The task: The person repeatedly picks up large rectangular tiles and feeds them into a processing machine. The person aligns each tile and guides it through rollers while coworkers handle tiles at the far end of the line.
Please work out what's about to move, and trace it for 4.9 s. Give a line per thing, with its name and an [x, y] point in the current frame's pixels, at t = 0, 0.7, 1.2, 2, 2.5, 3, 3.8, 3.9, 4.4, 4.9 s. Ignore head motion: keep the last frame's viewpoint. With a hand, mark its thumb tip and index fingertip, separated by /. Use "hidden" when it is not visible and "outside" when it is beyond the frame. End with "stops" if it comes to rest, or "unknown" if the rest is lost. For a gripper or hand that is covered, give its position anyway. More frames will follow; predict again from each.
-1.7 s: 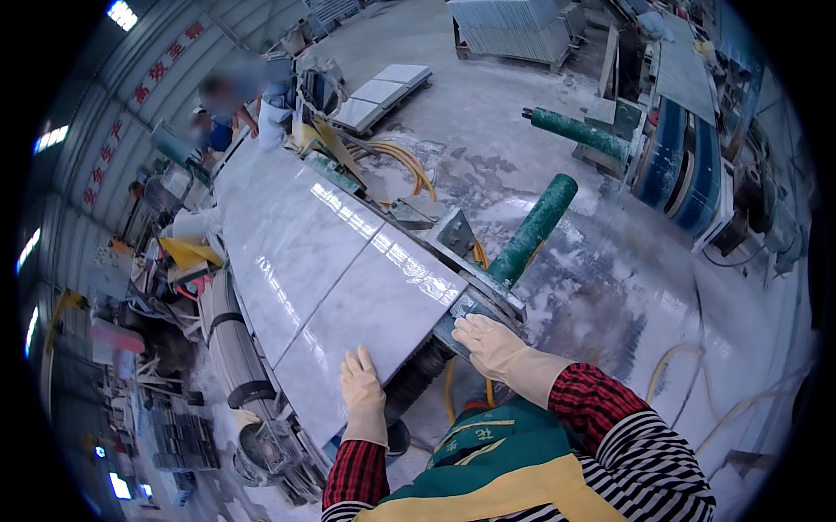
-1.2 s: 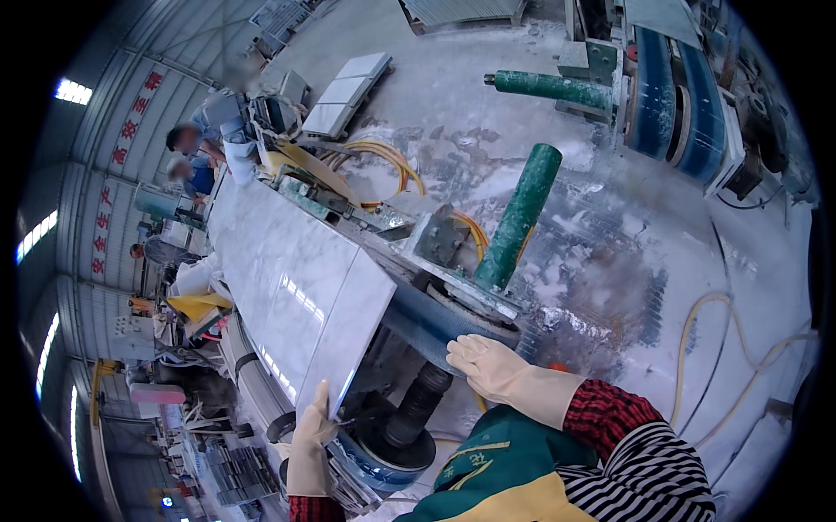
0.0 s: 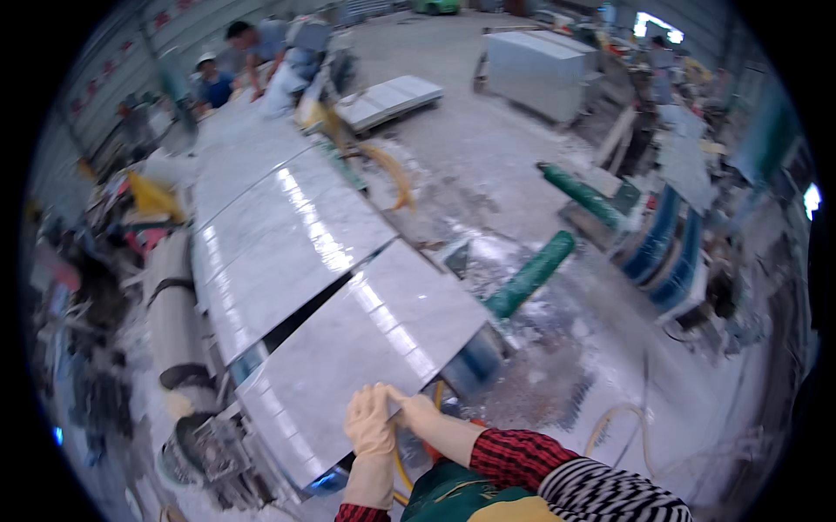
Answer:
white marble tile: [363, 350] [402, 371] [407, 339] [631, 264] [640, 285] [632, 288] [663, 255] [665, 247] [664, 231] [658, 239]
left hand: [378, 408]/[377, 387] [307, 383]/[293, 366] [279, 373]/[274, 373] [586, 251]/[578, 269] [609, 256]/[585, 269] [601, 260]/[585, 277] [619, 252]/[619, 266] [619, 247]/[619, 261] [624, 232]/[622, 244] [619, 240]/[617, 252]
right hand: [380, 406]/[380, 392] [418, 446]/[411, 439] [415, 419]/[408, 419] [659, 276]/[653, 276] [669, 292]/[661, 296] [635, 381]/[620, 389] [674, 330]/[664, 336] [674, 314]/[672, 320] [679, 284]/[669, 298] [669, 302]/[664, 314]

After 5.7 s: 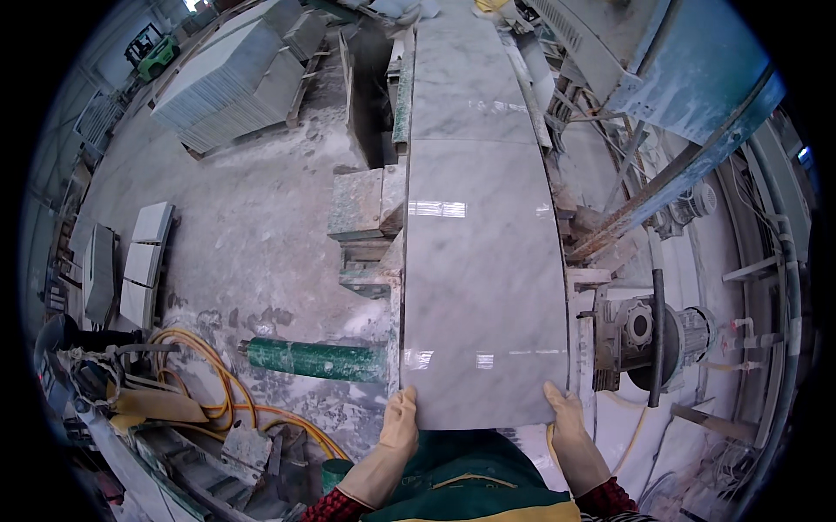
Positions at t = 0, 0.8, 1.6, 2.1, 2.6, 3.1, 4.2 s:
white marble tile: [483, 284] [487, 272] [474, 251] [459, 205] [445, 170] [444, 176] [492, 311]
left hand: [410, 388]/[419, 396] [403, 381]/[395, 384] [426, 383]/[433, 359] [383, 315]/[387, 289] [416, 289]/[421, 259] [414, 295]/[417, 259] [358, 486]/[348, 472]
right hand: [548, 383]/[544, 387] [555, 392]/[543, 391] [497, 302]/[514, 264] [491, 232]/[511, 201] [494, 230]/[512, 197] [493, 222]/[512, 192] [408, 334]/[402, 304]

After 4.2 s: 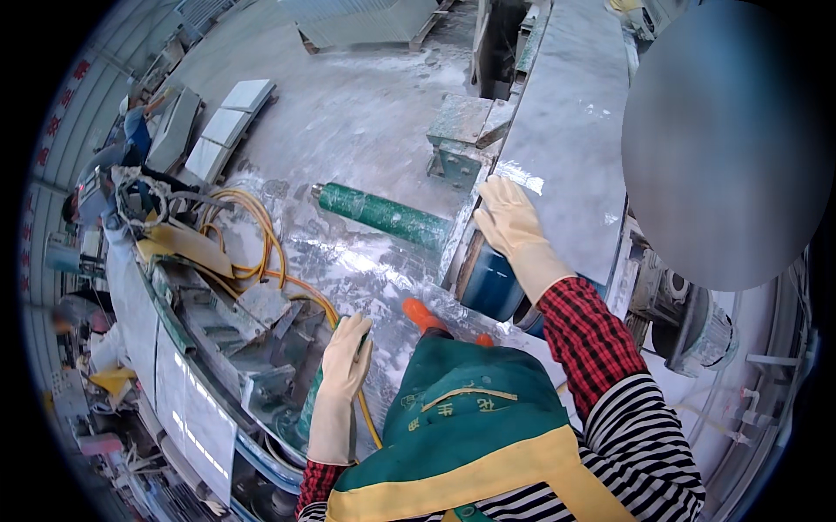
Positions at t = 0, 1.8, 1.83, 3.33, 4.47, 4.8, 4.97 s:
white marble tile: [564, 196] [498, 179] stops
left hand: [368, 343]/[368, 323] [283, 437]/[264, 434] [284, 437]/[263, 434] [264, 506]/[246, 503] [257, 500]/[238, 495] stops
right hand: [480, 213]/[484, 186] [509, 349]/[515, 337] [506, 348]/[512, 337] [300, 458]/[290, 447] [263, 426]/[251, 412] stops

